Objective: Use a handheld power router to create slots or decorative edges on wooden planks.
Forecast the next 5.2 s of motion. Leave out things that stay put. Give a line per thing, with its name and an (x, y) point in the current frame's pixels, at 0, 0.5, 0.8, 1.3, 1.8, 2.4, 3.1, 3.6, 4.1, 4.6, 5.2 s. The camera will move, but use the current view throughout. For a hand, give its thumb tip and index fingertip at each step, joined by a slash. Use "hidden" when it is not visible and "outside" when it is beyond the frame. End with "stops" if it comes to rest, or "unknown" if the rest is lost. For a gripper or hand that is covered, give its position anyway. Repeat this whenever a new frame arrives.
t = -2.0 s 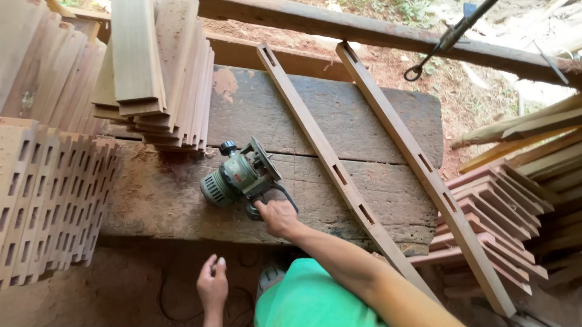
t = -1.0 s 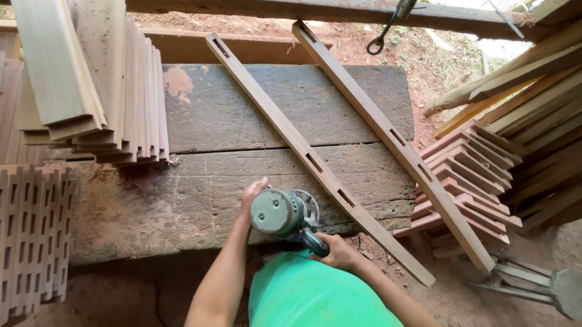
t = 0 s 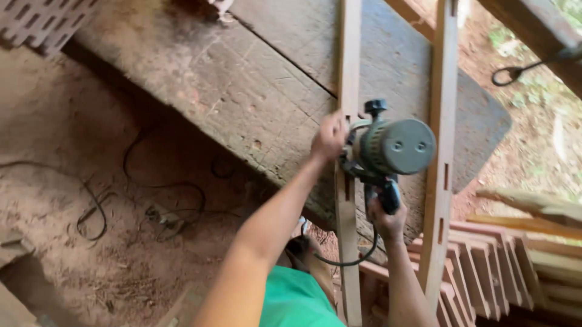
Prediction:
green handheld power router: (387, 150) (403, 131) (408, 128) (421, 124) (423, 132) (417, 137) (413, 136) (406, 122) (411, 110) (420, 98) (410, 76)
long bent wooden plank with slots: (349, 116) (349, 116) (349, 116) (349, 116) (349, 116) (349, 116) (349, 116) (349, 116) (329, 96) (341, 120) (347, 122)
left hand: (344, 121)/(348, 117) (358, 141)/(346, 122) (363, 140)/(355, 122) (365, 136)/(359, 113) (365, 141)/(362, 116) (366, 142)/(365, 117) (362, 140)/(361, 117) (356, 131)/(342, 109) (353, 142)/(342, 115) (360, 146)/(348, 117) (359, 141)/(357, 123)
right hand: (372, 199)/(375, 206) (377, 192)/(382, 184) (383, 187)/(393, 179) (395, 188)/(401, 181) (392, 195)/(398, 185) (390, 197)/(395, 187) (382, 196)/(384, 187) (382, 184)/(385, 173) (387, 171)/(389, 162) (395, 161)/(400, 151) (389, 140)/(393, 131)

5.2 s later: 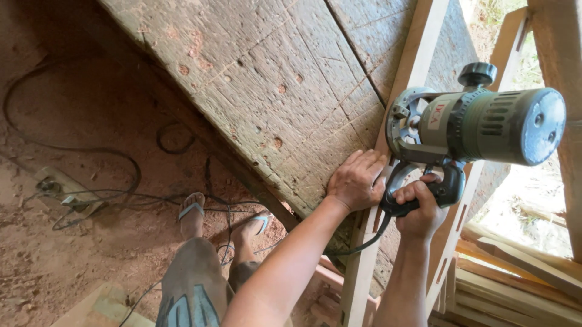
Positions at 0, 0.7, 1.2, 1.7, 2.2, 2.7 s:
green handheld power router: (471, 125) (475, 96) (476, 79) (476, 65) (476, 52) (480, 48)
long bent wooden plank with slots: (386, 156) (388, 146) (388, 137) (388, 135) (388, 135) (381, 145)
left hand: (384, 176)/(386, 155) (383, 173)/(384, 154) (380, 168)/(384, 151) (400, 201)/(383, 145) (386, 255)/(374, 259) (384, 253)/(372, 246)
right hand: (421, 186)/(428, 178) (424, 159)/(433, 151) (426, 142)/(435, 135) (430, 129)/(438, 123) (429, 117)/(434, 111) (427, 113)/(433, 106)

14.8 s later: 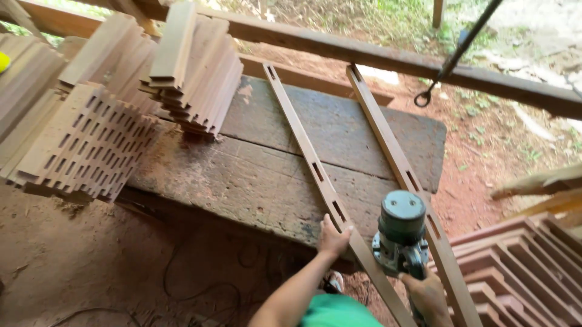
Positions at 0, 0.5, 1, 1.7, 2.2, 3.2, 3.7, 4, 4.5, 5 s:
green handheld power router: (401, 232) (401, 232) (403, 223) (398, 223) (399, 222) (391, 233) (391, 237) (386, 236) (397, 239) (389, 222)
long bent wooden plank with slots: (317, 171) (303, 154) (294, 140) (286, 138) stops
left hand: (349, 228)/(324, 216) (329, 203)/(310, 195) (320, 194)/(299, 186) (299, 253)/(293, 251) (280, 278)/(275, 274) (274, 316)/(269, 313) outside unknown
right hand: (404, 278)/(407, 271) (403, 276)/(403, 268) (405, 268)/(406, 261) (395, 268)/(398, 261) (396, 266)/(399, 257) (407, 272)/(394, 267) (403, 273)/(393, 272) (404, 274)/(392, 270) (404, 278)/(405, 292) (394, 268)/(399, 261)

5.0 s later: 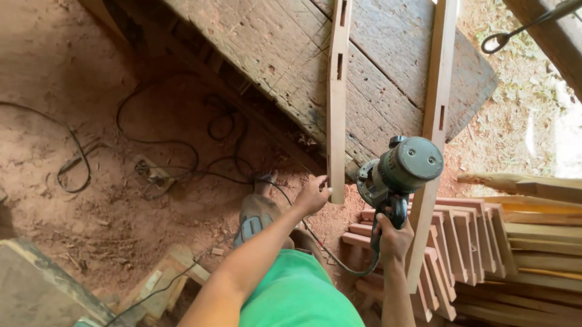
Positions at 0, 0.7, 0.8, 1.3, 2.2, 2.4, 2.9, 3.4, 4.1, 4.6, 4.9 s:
green handheld power router: (400, 172) (384, 156) (384, 153) (380, 141) (380, 137) (385, 138) (388, 158) (383, 165) (381, 166) (386, 157) (382, 147)
long bent wooden plank with slots: (343, 15) (332, 39) (326, 45) (327, 61) (316, 98) (320, 103) (320, 110) (324, 110) (325, 109) (325, 109) (318, 106)
left hand: (329, 192)/(328, 178) (341, 172)/(331, 163) (349, 169)/(342, 159) (342, 157)/(338, 156) (332, 163)/(341, 168) (323, 158)/(340, 162) (318, 150)/(337, 153) (332, 155)/(332, 145) (333, 156)/(332, 142) (318, 149)/(339, 149) (315, 161)/(334, 162)
right hand: (379, 215)/(387, 211) (367, 205)/(369, 205) (368, 203)/(370, 198) (367, 192)/(370, 188) (364, 195)/(368, 186) (367, 197)/(368, 185) (372, 214)/(372, 204) (371, 222)/(372, 210) (373, 221)/(373, 211) (373, 213)/(373, 204) (372, 203)/(371, 193)

